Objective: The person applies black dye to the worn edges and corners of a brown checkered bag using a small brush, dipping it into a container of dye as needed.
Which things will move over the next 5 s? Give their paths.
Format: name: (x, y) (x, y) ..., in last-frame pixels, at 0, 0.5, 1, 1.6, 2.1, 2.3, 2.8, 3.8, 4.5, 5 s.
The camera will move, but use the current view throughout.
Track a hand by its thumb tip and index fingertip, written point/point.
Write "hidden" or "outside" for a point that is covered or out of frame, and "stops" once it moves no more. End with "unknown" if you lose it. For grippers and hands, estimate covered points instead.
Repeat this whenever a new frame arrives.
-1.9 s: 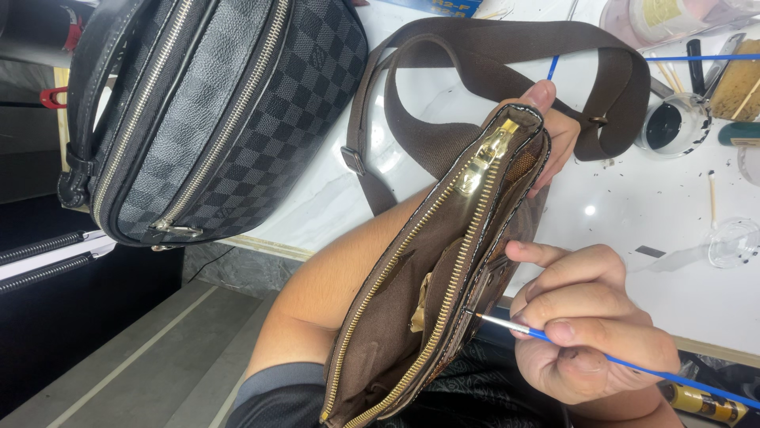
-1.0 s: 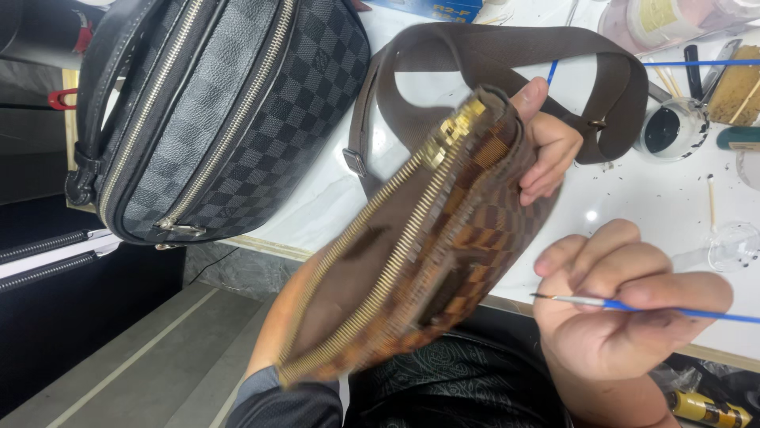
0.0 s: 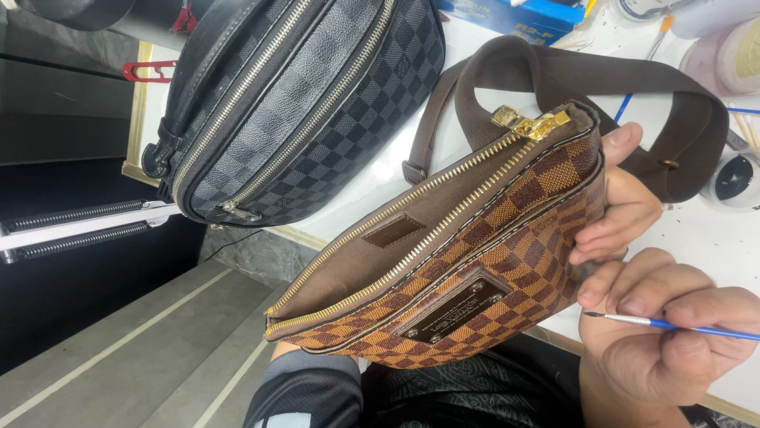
brown checkered bag: (457, 250) (453, 249) (465, 261) (506, 269) (501, 275) (508, 281) (526, 279) (526, 283) (534, 287) (518, 287)
small blue paintbrush: (689, 329) (698, 326) outside outside outside outside outside outside outside outside
left hand: (604, 104)/(586, 198) (610, 105)/(597, 200) (624, 96)/(596, 207) (675, 71)/(608, 186) (652, 70)/(609, 186) (649, 81)/(614, 194) (685, 88)/(622, 203) (634, 195)/(615, 213) (624, 202)/(575, 247) (668, 84)/(606, 201)
right hand: (696, 339)/(682, 307) (690, 337)/(688, 304) outside outside outside outside outside outside outside outside

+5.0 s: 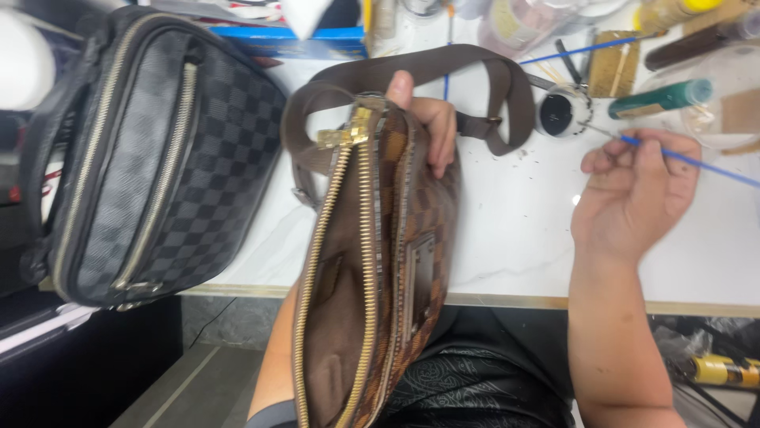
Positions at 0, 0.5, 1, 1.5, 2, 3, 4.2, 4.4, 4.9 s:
brown checkered bag: (378, 262) (381, 273) (387, 270) (392, 266) stops
small blue paintbrush: (677, 156) (534, 291) (536, 298) (531, 301) (527, 308) (526, 315) (534, 323) stops
left hand: (394, 63)/(429, 164) (405, 92)/(431, 140) (392, 145)/(430, 98) (396, 132)/(432, 100) (396, 131)/(432, 99) (393, 129)/(429, 94) stops
right hand: (650, 147)/(648, 154) (520, 294)/(505, 280) (503, 293)/(501, 277) (496, 298)/(495, 280) (493, 304)/(488, 285) (491, 306)/(486, 290) (496, 315)/(491, 301) (494, 312)/(490, 304) (495, 309)/(490, 300)

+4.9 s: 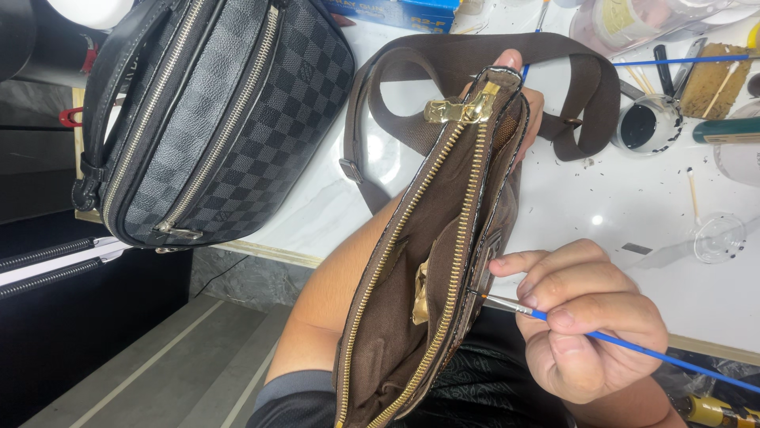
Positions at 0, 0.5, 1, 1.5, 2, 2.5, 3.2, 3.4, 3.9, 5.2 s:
brown checkered bag: (433, 253) (435, 253) (434, 252) (431, 251) (425, 237) (431, 239) (432, 237) (432, 238) (433, 239) (428, 243)
small blue paintbrush: (615, 340) (617, 346) (616, 346) (647, 336) (752, 169) (752, 160) (759, 156) (744, 156) outside (608, 317)
left hand: (458, 114)/(507, 75) (463, 114)/(508, 79) (463, 114)/(504, 101) (464, 112)/(503, 115) (487, 32)/(491, 146) (495, 38)/(499, 146) (488, 38)/(499, 142) (488, 40)/(500, 142) (489, 42)/(502, 143) (453, 108)/(465, 148)
right hand: (568, 318)/(564, 308) (572, 323)/(567, 313) (576, 333)/(566, 317) (609, 328)/(604, 306) (713, 151)/(718, 148) (703, 144)/(708, 148) (726, 146)/(716, 156) (693, 143)/(692, 147) (754, 161)/(739, 170) (564, 313)/(562, 291)

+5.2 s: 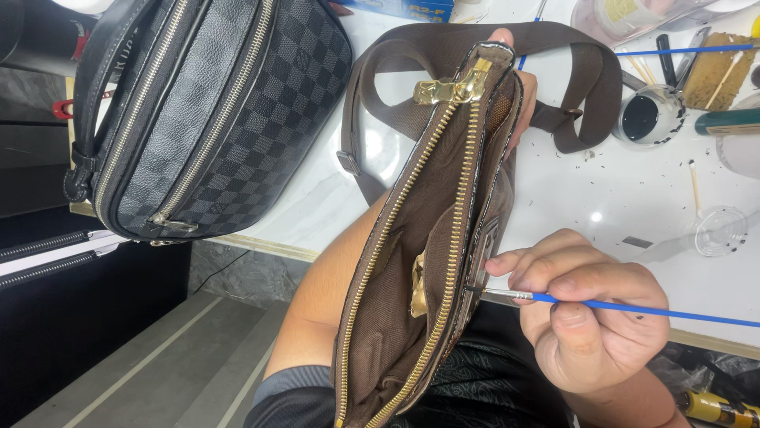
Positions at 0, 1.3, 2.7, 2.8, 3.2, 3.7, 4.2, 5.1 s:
small blue paintbrush: (615, 307) (621, 323) (617, 335) (614, 339) (612, 339) (612, 344) (609, 355) (596, 379)
left hand: (456, 100)/(467, 141) (462, 102)/(476, 136) (469, 101)/(490, 127) (469, 101)/(490, 127) (471, 100)/(495, 125) (472, 101)/(499, 124) (472, 99)/(501, 122) (474, 98)/(496, 129)
right hand: (570, 303)/(567, 281) (573, 319)/(565, 291) (567, 325)/(563, 297) (564, 330)/(560, 301) (566, 330)/(563, 297) (567, 341)/(559, 305) (561, 352)/(555, 316) (550, 360)/(566, 332)

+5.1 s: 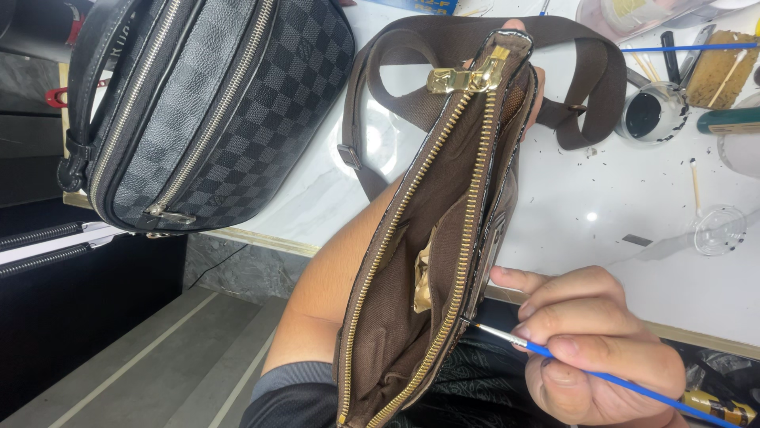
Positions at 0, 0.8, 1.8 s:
small blue paintbrush: (608, 378) (599, 386) (593, 385)
left hand: (479, 92)/(502, 124) (484, 97)/(496, 136) (481, 102)/(497, 145)
right hand: (560, 358)/(577, 331) (556, 364)/(572, 342) (546, 359)/(566, 342)

